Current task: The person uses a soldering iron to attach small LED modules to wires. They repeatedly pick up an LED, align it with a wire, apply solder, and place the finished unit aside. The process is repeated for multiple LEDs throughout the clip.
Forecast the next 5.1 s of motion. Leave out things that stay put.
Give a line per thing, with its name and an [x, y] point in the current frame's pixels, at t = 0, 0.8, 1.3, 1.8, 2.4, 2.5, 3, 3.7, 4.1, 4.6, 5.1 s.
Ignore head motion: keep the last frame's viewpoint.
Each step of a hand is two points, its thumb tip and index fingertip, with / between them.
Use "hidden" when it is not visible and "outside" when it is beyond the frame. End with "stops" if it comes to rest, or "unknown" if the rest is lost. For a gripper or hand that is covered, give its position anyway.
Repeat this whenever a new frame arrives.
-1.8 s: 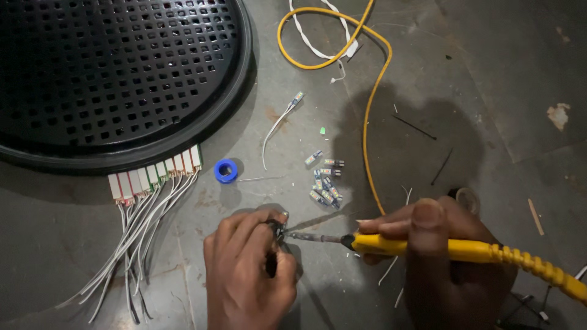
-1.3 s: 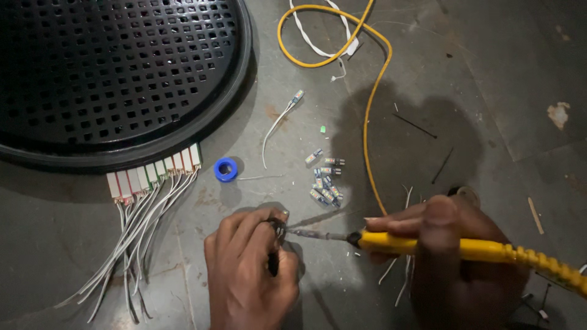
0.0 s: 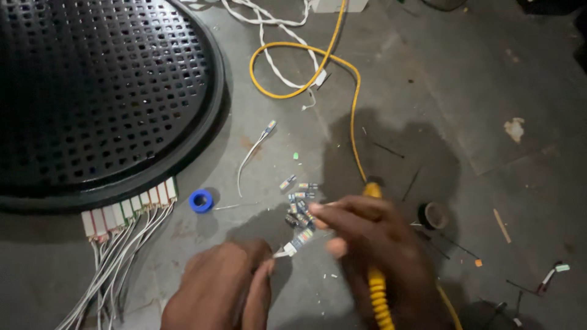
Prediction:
yellow soldering iron: [374, 215] [317, 208] [295, 215] [282, 219] [267, 223] [266, 222] [270, 217] [267, 217] [261, 222] stops
small LED module with white wires: [298, 242] [261, 253] [242, 260] [232, 262] [220, 264] [221, 263] [218, 257] [225, 254] [223, 259] stops
left hand: [265, 270]/[260, 256] [244, 265]/[237, 257] [225, 276]/[226, 267] [217, 276]/[216, 270] [210, 271]/[203, 268] [207, 273]/[203, 271] [205, 263]/[197, 256] [210, 265]/[215, 252] [215, 268]/[218, 255] [203, 264]/[201, 257] [208, 265]/[201, 262]
right hand: [332, 248]/[331, 211] [265, 268]/[267, 245] [245, 277]/[242, 250] [233, 277]/[233, 249] [222, 279]/[225, 257] [220, 278]/[225, 255] [228, 260]/[226, 234] [229, 264]/[229, 244] [235, 274]/[231, 256] [231, 267]/[228, 252] [242, 270]/[240, 258]

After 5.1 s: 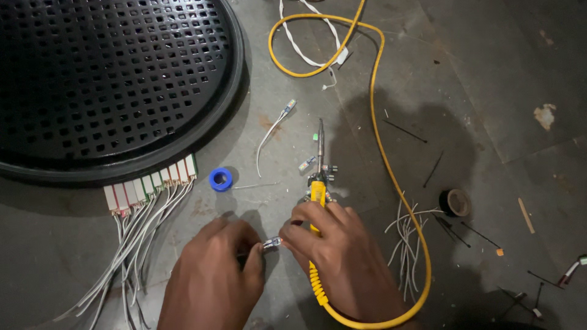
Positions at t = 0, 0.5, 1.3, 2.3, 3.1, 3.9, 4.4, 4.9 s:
yellow soldering iron: [318, 201] [427, 159] [371, 171] [382, 181] [305, 231] [282, 221] [253, 226] [270, 234]
small LED module with white wires: [271, 243] [269, 234] [262, 231] [261, 231] [236, 238] [228, 239] [222, 243] [228, 243]
left hand: [259, 251]/[250, 247] [253, 248]/[245, 241] [242, 247]/[236, 235] [245, 243]/[235, 235] [216, 241]/[210, 245] [204, 247]/[197, 256] [198, 244]/[193, 243] [205, 244]/[199, 244]
right hand: [300, 256]/[296, 242] [460, 130]/[423, 124] [416, 134]/[388, 164] [453, 127]/[405, 172] [343, 177]/[313, 250] [309, 166]/[285, 224] [251, 169]/[242, 231] [281, 171]/[266, 238]

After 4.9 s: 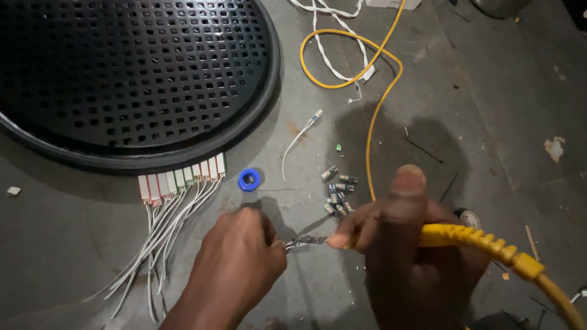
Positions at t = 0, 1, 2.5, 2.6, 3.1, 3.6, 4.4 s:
yellow soldering iron: [390, 237] [353, 206] [403, 192] [401, 193] [386, 196] [445, 208] [435, 210]
small LED module with white wires: [295, 242] [298, 241] [347, 209] [344, 212] [334, 216] [298, 234] [300, 234]
left hand: [274, 241]/[264, 240] [282, 241]/[269, 242] [330, 216]/[326, 221] [321, 221]/[317, 228] [315, 223]/[311, 222] [285, 237]/[274, 234] [286, 237]/[275, 238]
right hand: [412, 173]/[379, 241] [333, 256]/[325, 234] [366, 225]/[366, 200] [364, 226]/[365, 200] [352, 232]/[356, 211] [502, 174]/[442, 189] [474, 177]/[445, 209]

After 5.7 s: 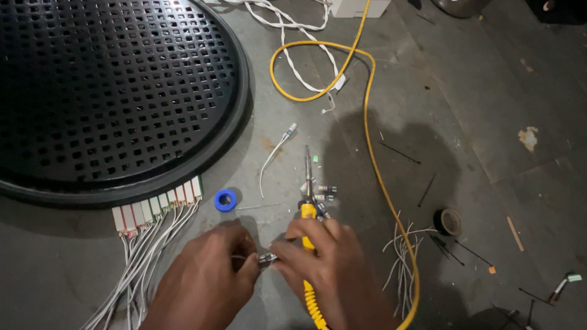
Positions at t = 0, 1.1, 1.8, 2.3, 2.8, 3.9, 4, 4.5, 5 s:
yellow soldering iron: [309, 222] [306, 222] [300, 220] [297, 220] [299, 218] [306, 219] [301, 220] [290, 221] [282, 238]
small LED module with white wires: [266, 259] hidden [259, 258] [259, 260] [262, 257] [242, 246] [241, 247] [243, 246] [247, 248]
left hand: [257, 260]/[247, 257] [253, 250]/[244, 241] [254, 257]/[241, 243] [253, 263]/[242, 258] [250, 261]/[241, 260] [228, 250]/[218, 257] [227, 246]/[215, 251] [229, 250]/[219, 255] [235, 253]/[224, 257]
right hand: [284, 272]/[280, 250] [294, 230]/[293, 245] [277, 262]/[276, 248] [289, 269]/[278, 254] [300, 264]/[285, 242] [327, 182]/[310, 225] [322, 180]/[306, 228] [303, 178]/[292, 223] [304, 200]/[278, 216]

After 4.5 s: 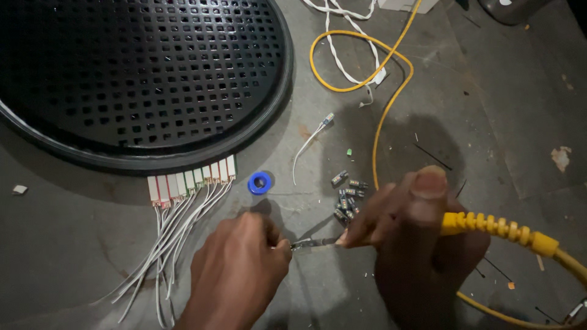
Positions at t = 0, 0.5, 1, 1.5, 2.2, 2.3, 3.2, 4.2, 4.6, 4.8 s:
yellow soldering iron: [399, 231] [388, 250] [420, 250] [400, 249] [398, 247] [393, 246] [414, 245] [358, 216] [369, 214] [380, 212]
small LED module with white wires: [300, 244] [301, 246] [301, 249] [302, 247] [302, 247] [302, 247] [302, 247] [300, 247] [308, 243] [313, 238]
left hand: [285, 247]/[272, 250] [290, 250]/[276, 253] [291, 252]/[281, 250] [290, 251]/[282, 251] [291, 249]/[284, 251] [290, 250]/[282, 249] [292, 248]/[282, 246] [292, 248]/[281, 246] [299, 242]/[287, 242] [303, 238]/[291, 237]
right hand: [429, 184]/[397, 233] [430, 210]/[375, 222] [444, 226]/[411, 261] [431, 233]/[373, 259] [409, 226]/[379, 235] [396, 227]/[367, 234] [476, 241]/[403, 243] [324, 259]/[319, 241] [325, 256]/[330, 237] [331, 249]/[335, 232]

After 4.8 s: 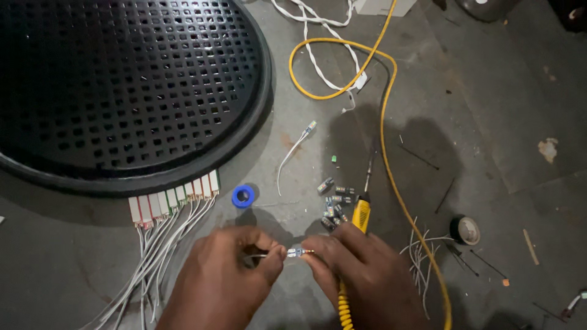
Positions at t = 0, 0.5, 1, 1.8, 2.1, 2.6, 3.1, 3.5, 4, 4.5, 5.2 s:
yellow soldering iron: [360, 222] [386, 223] [394, 214] [437, 200] [564, 199] outside outside [574, 211] [544, 205] [499, 202] [539, 193]
small LED module with white wires: [296, 252] [299, 252] [302, 253] [297, 220] [339, 134] [356, 116] stops
small LED module: hidden hidden hidden hidden hidden hidden hidden [343, 251] [334, 244] stops
left hand: [282, 254]/[271, 253] [286, 254]/[280, 260] [293, 256]/[286, 259] [296, 212]/[292, 213] [397, 139]/[385, 129] [419, 235]/[393, 218] [360, 263]/[360, 243] [341, 265]/[334, 231] [343, 260]/[327, 242] [306, 260]/[300, 250] [364, 285]/[358, 274]
right hand: [311, 264]/[313, 247] [326, 263]/[329, 246] [327, 276]/[337, 237] [363, 245]/[369, 207] [472, 237]/[501, 200] [545, 228]/[559, 207] [535, 232]/[553, 208] [504, 226]/[517, 205] [490, 223]/[496, 198] [468, 219]/[457, 193] outside/[530, 166]

